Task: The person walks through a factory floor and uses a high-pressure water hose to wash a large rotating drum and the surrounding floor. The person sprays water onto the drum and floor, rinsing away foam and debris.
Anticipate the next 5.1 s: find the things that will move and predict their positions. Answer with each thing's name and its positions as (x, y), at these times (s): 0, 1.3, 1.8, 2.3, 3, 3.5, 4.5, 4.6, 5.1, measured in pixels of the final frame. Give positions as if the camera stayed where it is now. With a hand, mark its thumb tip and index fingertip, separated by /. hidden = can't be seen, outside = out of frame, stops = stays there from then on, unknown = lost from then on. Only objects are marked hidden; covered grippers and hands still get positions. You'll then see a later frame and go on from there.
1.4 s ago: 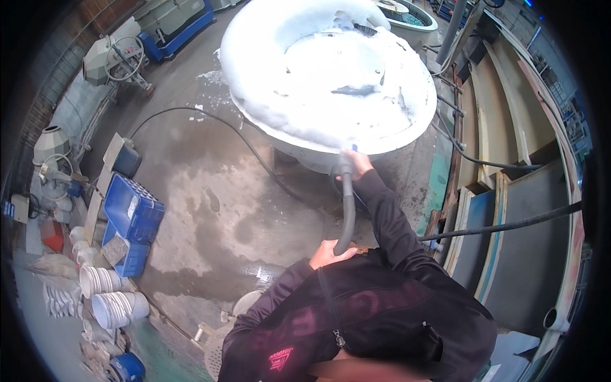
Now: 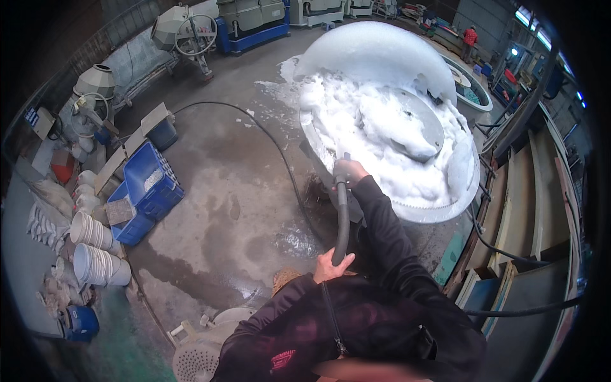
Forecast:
grey water hose with blue valve: (343, 210) (309, 130) (355, 133) (390, 160) (378, 170) (395, 203) (415, 277) (432, 268) (455, 251)
left hand: (353, 256)/(345, 254) (283, 166)/(282, 164) (325, 171)/(327, 162) (376, 195)/(374, 189) (386, 205)/(378, 210) (388, 239)/(382, 239) (388, 316)/(386, 313) (407, 313)/(405, 310) (457, 302)/(448, 303)
right hand: (337, 162)/(337, 164) (338, 87)/(338, 88) (375, 95)/(373, 97) (403, 124)/(400, 126) (372, 125)/(369, 128) (400, 165)/(396, 165) (442, 234)/(439, 235) (456, 218)/(454, 221) (458, 198)/(456, 197)

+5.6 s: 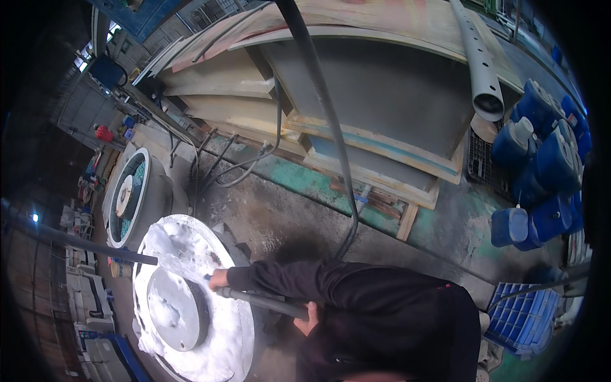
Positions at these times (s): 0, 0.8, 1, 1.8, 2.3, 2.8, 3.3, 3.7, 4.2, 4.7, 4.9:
grey water hose with blue valve: (265, 303) (257, 298) (259, 293) (255, 304) (253, 294) (248, 317) (254, 354) outside outside outside outside
left hand: (310, 302)/(314, 308) (315, 302)/(311, 302) (307, 298)/(308, 302) (304, 298)/(307, 301) (292, 302)/(298, 305) (287, 318)/(295, 321) (292, 356)/(296, 357) outside outside outside outside
right hand: (213, 293)/(211, 287) (210, 289)/(212, 287) (211, 278)/(218, 278) (207, 296)/(212, 293) (212, 282)/(215, 286) (205, 312)/(207, 311) (211, 346)/(213, 345) outside outside outside outside

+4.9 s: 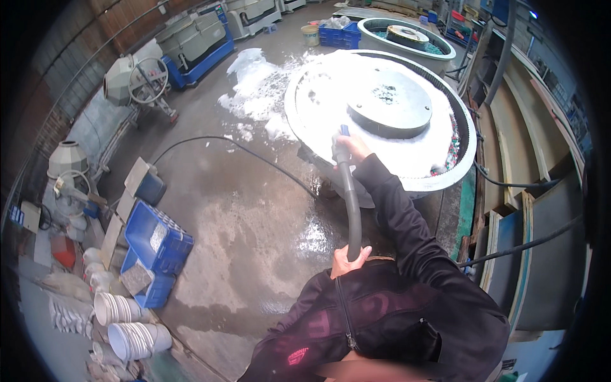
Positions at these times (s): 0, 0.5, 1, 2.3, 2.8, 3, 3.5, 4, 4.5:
grey water hose with blue valve: (351, 201) (389, 181) (421, 180) (391, 187) (341, 196) (338, 196) (345, 211) (387, 231) (466, 227)
left hand: (369, 248)/(363, 253) (407, 226)/(399, 233) (438, 213)/(431, 217) (417, 221)/(411, 230) (366, 239)/(359, 244) (361, 240)/(353, 246) (361, 249)/(352, 251) (383, 269)/(378, 266) (458, 275)/(450, 272)
right hand: (337, 143)/(336, 142) (376, 125)/(375, 126) (409, 130)/(406, 133) (363, 139)/(360, 141) (318, 139)/(318, 141) (318, 136)/(317, 138) (333, 167)/(332, 170) (397, 187)/(393, 189) (479, 182)/(473, 172)

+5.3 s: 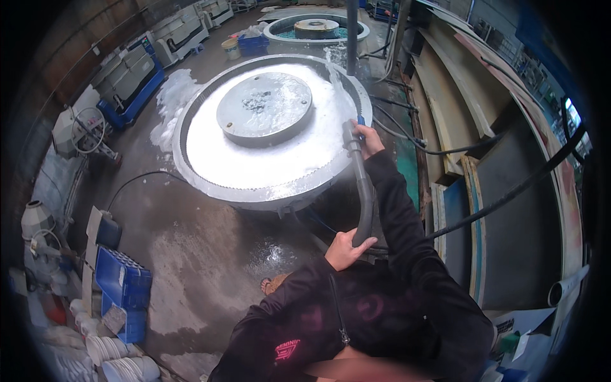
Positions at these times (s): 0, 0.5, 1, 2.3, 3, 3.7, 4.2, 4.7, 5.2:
grey water hose with blue valve: (366, 191) (310, 181) (225, 188) (332, 212) (384, 187) (403, 144) (381, 142) (370, 138) (357, 138)
left hand: (377, 242)/(368, 240) (332, 231)/(326, 234) (247, 219)/(246, 226) (338, 267)/(334, 263) (400, 233)/(392, 232) (412, 154)/(408, 155) (388, 148)/(386, 149) (377, 145)/(374, 145) (365, 144)/(355, 143)
right hand: (356, 129)/(351, 119) (290, 125)/(284, 123) (201, 142)/(199, 145) (327, 154)/(324, 154) (373, 140)/(366, 139) (379, 213)/(392, 214) (381, 206)/(394, 210) (382, 197)/(396, 200) (381, 201)/(393, 202)

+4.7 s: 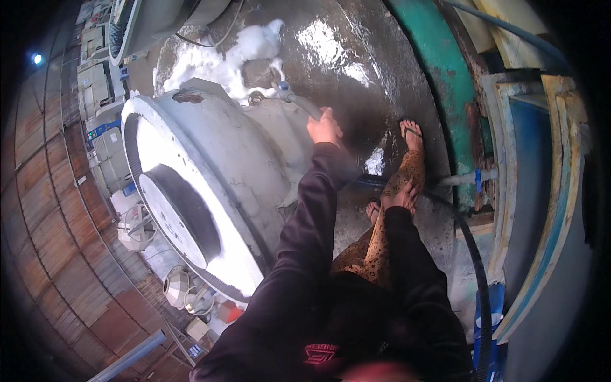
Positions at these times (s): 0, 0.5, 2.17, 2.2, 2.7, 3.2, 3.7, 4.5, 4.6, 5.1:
grey water hose with blue valve: (308, 107) (291, 119) (317, 73) (311, 71) (293, 52) (336, 165) (300, 309) (262, 325) (261, 322) (241, 314)
left hand: (330, 110)/(326, 108) (309, 123)/(295, 124) (333, 86)/(321, 85) (329, 83)/(317, 81) (310, 63)/(299, 63) (359, 185)/(347, 183) (307, 311)/(306, 308) (260, 337)/(260, 334) (260, 332)/(260, 328) (246, 318)/(245, 315)
right hand: (387, 195)/(417, 179) (389, 200)/(411, 190) (403, 195)/(427, 183) (404, 195)/(427, 181) (411, 188)/(434, 172) (418, 202)/(431, 188) (380, 234)/(382, 223) (302, 321)/(301, 311) (298, 321)/(297, 309) (269, 329)/(271, 324)

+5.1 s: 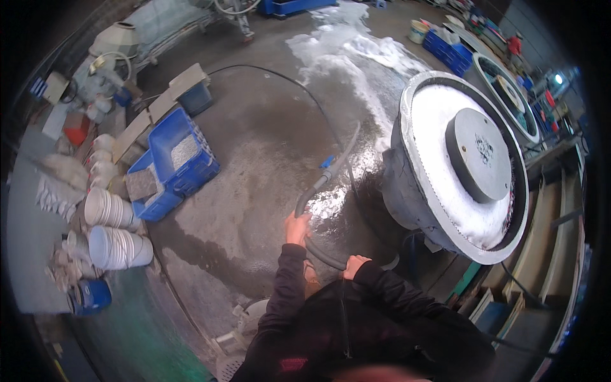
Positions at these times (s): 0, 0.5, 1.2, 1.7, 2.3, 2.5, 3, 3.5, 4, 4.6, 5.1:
grey water hose with blue valve: (304, 201) (300, 160) (307, 108) (287, 97) (279, 100) (274, 103) (285, 58) (301, 80) (305, 77) (308, 75) (343, 57)
left hand: (310, 215)/(308, 210) (303, 172)/(302, 168) (306, 111)/(301, 112) (284, 106)/(282, 105) (275, 108)/(273, 106) (271, 111)/(270, 111) (283, 53)/(278, 55) (292, 87)/(291, 86) (300, 74)/(298, 78) (307, 72)/(309, 71) (337, 48)/(338, 47)
right hand: (345, 275)/(350, 272) (327, 235)/(333, 238) (301, 177)/(305, 182) (273, 160)/(279, 166) (260, 158)/(275, 162) (267, 164)/(282, 160) (325, 171)/(332, 173) (334, 189)/(338, 191) (324, 196)/(331, 197) (355, 176)/(359, 179) (343, 142)/(351, 148)

